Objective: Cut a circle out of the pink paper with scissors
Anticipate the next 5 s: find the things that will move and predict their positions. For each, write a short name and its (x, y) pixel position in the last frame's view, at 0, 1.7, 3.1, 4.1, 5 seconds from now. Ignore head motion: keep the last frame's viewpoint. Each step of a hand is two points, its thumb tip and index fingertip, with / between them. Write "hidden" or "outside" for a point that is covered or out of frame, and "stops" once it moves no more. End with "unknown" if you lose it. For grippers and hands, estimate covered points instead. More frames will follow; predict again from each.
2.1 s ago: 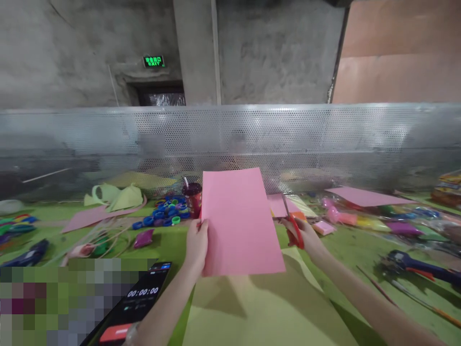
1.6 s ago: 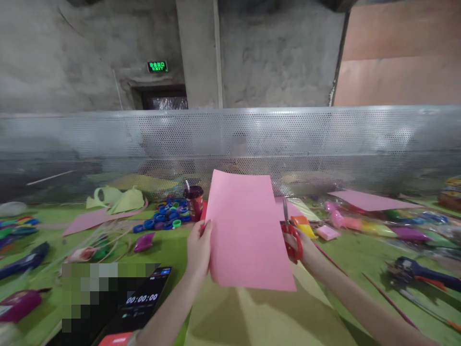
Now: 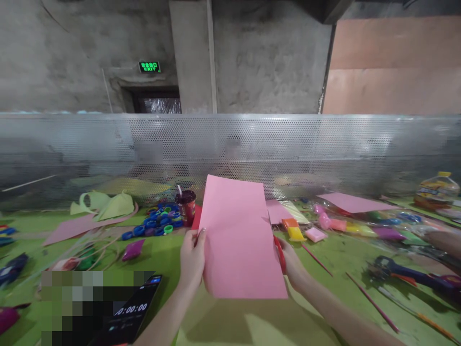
pink paper sheet: (239, 238) (237, 239) (233, 247) stops
red-handled scissors: (279, 252) (278, 250) (276, 247) (282, 236) (287, 233)
left hand: (204, 228)/(204, 235) (208, 229)/(209, 234) (207, 228)/(207, 226) (201, 223)/(200, 224) (202, 226)/(200, 229)
right hand: (267, 242)/(268, 246) (267, 244)/(266, 245) (266, 243)/(270, 247) (270, 238)/(275, 240) (275, 236)/(282, 237)

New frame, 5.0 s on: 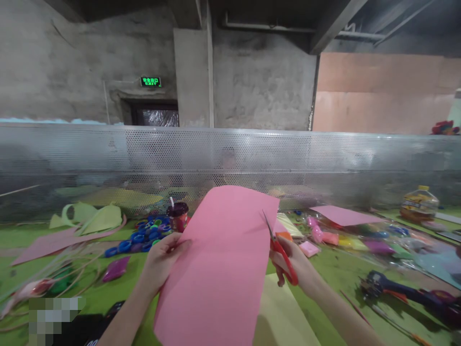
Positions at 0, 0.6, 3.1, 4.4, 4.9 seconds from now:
pink paper sheet: (222, 264) (219, 268) (247, 251) (189, 249) (191, 251)
red-handled scissors: (278, 248) (284, 248) (288, 250) (263, 278) (266, 274)
left hand: (192, 242)/(190, 244) (190, 243)/(189, 245) (247, 279)/(267, 272) (220, 272)/(230, 273) unknown
right hand: (266, 251)/(273, 252) (273, 255)/(282, 254) (282, 253)/(287, 253) (250, 267)/(247, 287) (252, 268)/(253, 275)

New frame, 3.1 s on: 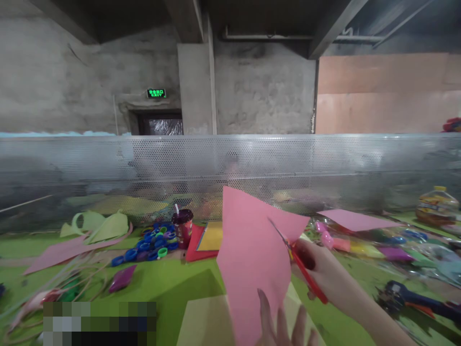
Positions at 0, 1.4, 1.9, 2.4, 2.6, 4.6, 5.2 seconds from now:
pink paper sheet: (254, 259) (194, 259) (196, 261) (197, 263) (198, 264) (200, 248) (197, 249)
red-handled scissors: (297, 259) (271, 290) (274, 285) (275, 285) (276, 282) (280, 277) (279, 276)
left hand: (254, 290)/(275, 282) (226, 283)/(236, 284) unknown
right hand: (290, 263)/(295, 262) (257, 278)/(254, 300) (259, 279)/(260, 286) (256, 282)/(260, 282) (258, 278)/(263, 283) (262, 271)/(266, 279) (262, 272)/(264, 277)

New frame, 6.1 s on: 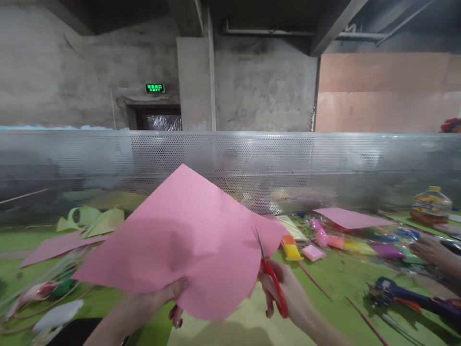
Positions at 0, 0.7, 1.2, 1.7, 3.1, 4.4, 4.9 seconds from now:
pink paper sheet: (189, 246) (192, 254) (195, 254) (199, 257) (211, 244) (208, 245) (211, 249)
left hand: (194, 274)/(176, 321) (190, 280)/(171, 320) (192, 283)/(169, 328) (192, 288)/(169, 331) (188, 247)/(187, 245) (184, 245)/(183, 245) (182, 246)/(183, 242)

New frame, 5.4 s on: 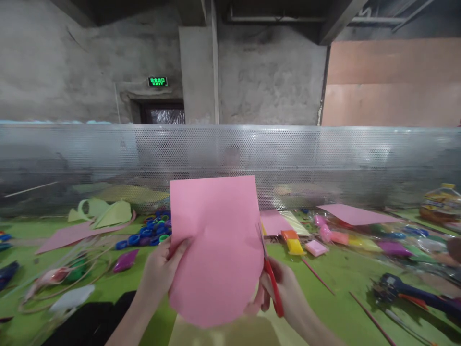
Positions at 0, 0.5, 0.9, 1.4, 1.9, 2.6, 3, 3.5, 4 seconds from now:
pink paper sheet: (216, 248) (221, 253) (216, 255) (219, 259) (219, 263) (223, 269) (225, 270) (227, 274) (227, 276)
red-handled scissors: (269, 271) (271, 264) (273, 262) (272, 262) (273, 260) (278, 261) (279, 261) (281, 262) (285, 266)
left hand: (189, 239)/(189, 235) (194, 240)/(193, 237) (189, 240)/(192, 239) (195, 247)/(194, 240) (196, 249)/(195, 242) (200, 257)/(201, 250) (202, 261)/(205, 254) (205, 266)/(207, 259) (206, 269)/(210, 266)
right hand: (257, 269)/(257, 272) (257, 267)/(258, 269) (261, 264)/(265, 271) (261, 264)/(264, 272) (262, 265)/(264, 269) (270, 265)/(274, 269) (271, 267)/(276, 273) (274, 269)/(278, 274) (276, 272)/(282, 277)

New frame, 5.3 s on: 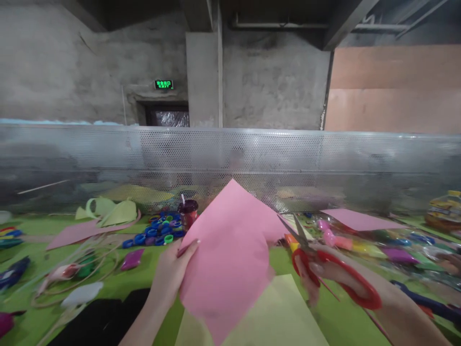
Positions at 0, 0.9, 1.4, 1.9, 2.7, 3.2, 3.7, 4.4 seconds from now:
pink paper sheet: (229, 254) (229, 260) (229, 260) (235, 263) (234, 265) (234, 267) stops
red-handled scissors: (317, 258) (296, 270) (295, 272) (290, 267) stops
left hand: (198, 240)/(198, 238) (203, 245)/(203, 245) (201, 243)/(201, 242) (205, 245)/(206, 242) (206, 246)/(205, 245) (200, 245)/(201, 244) (203, 248)/(203, 246) (206, 250)/(207, 248)
right hand: (306, 266)/(313, 289) (284, 264)/(312, 301) (282, 268)/(310, 301) (281, 267)/(298, 293) unknown

